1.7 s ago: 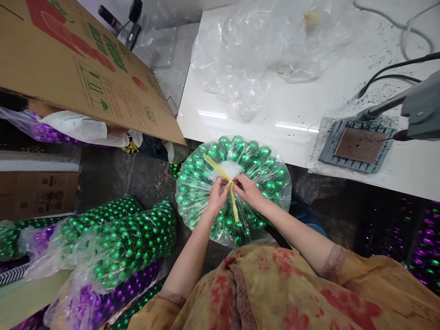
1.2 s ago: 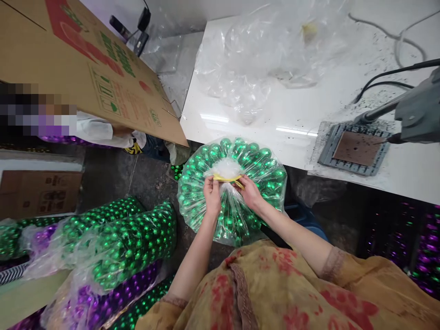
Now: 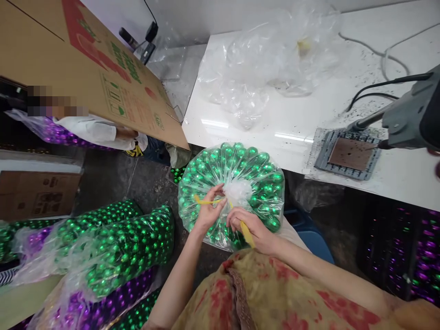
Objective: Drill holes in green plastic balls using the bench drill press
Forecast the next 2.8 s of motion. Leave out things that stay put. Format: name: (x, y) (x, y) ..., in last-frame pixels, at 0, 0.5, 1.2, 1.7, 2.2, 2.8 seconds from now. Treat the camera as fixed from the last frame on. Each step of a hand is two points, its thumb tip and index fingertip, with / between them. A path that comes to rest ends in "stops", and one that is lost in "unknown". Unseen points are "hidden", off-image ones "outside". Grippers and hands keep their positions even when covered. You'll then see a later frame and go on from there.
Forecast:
yellow ribbon tie: (229, 205) (226, 208) (245, 186) (238, 184) (246, 185) (235, 179)
left hand: (226, 198)/(224, 186) (228, 199)/(227, 191) (202, 192)/(197, 175) (211, 184)/(204, 183) (208, 193)/(199, 188) (225, 236)/(230, 244)
right hand: (234, 220)/(234, 232) (219, 240)/(223, 245) (265, 169)/(262, 184) (271, 173)/(268, 185) (279, 174)/(274, 182) (230, 186)/(232, 182)

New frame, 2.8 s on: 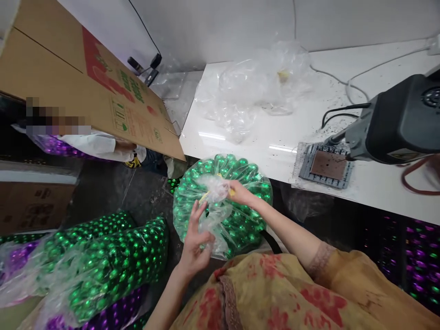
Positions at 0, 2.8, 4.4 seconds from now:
yellow ribbon tie: (223, 187) (246, 179) (249, 177)
left hand: (211, 238)/(215, 246) (238, 187)/(231, 176) unknown
right hand: (218, 193)/(221, 189) (238, 175)/(234, 177) (239, 182)/(243, 187)

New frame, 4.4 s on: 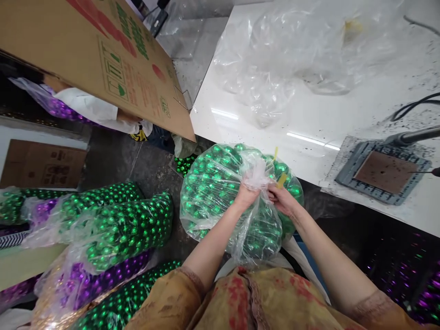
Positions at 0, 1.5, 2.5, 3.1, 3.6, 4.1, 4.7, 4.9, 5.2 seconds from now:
yellow ribbon tie: (279, 178) (247, 167) (243, 168) (242, 173) (242, 174) (252, 176) (257, 174) (250, 182) (235, 185)
right hand: (265, 183)/(267, 188) (259, 186)/(258, 191) (258, 197)/(252, 196) (248, 178)/(247, 179) unknown

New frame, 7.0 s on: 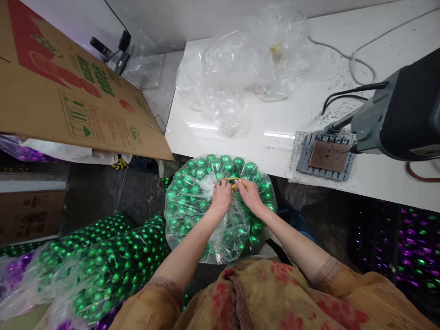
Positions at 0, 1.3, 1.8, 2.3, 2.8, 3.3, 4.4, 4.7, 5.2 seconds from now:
yellow ribbon tie: (233, 185) (238, 193) (233, 192) (226, 189) (224, 192) (225, 194) (229, 193) (228, 195) (226, 186)
left hand: (230, 187)/(229, 188) (227, 189)/(227, 194) (228, 194)/(226, 194) (224, 187)/(226, 192) (229, 191)/(228, 191) (224, 192)/(227, 191) (226, 199)/(226, 201) (230, 201)/(228, 207) (226, 191)/(225, 190)
right hand: (235, 180)/(239, 190) (257, 179)/(259, 185) (228, 187)/(227, 191) (229, 187)/(228, 189) (225, 193)/(228, 194) (229, 187)/(224, 185) (234, 185)/(234, 187) stops

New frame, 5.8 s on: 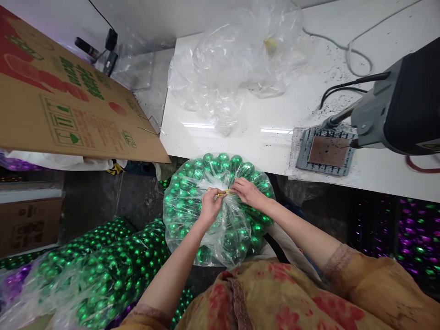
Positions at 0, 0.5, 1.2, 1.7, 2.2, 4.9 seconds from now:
clear bag of green balls: (219, 209) (218, 215) (208, 194) (210, 203) (211, 205) (212, 194)
left hand: (224, 194)/(226, 195) (226, 198)/(223, 201) (217, 188)/(225, 185) (218, 190)/(217, 192) (220, 190)/(220, 194) (223, 203)/(219, 191)
right hand: (231, 190)/(231, 193) (234, 202)/(234, 206) (221, 184)/(215, 186) (222, 191)/(217, 190) (224, 188)/(223, 188) unknown

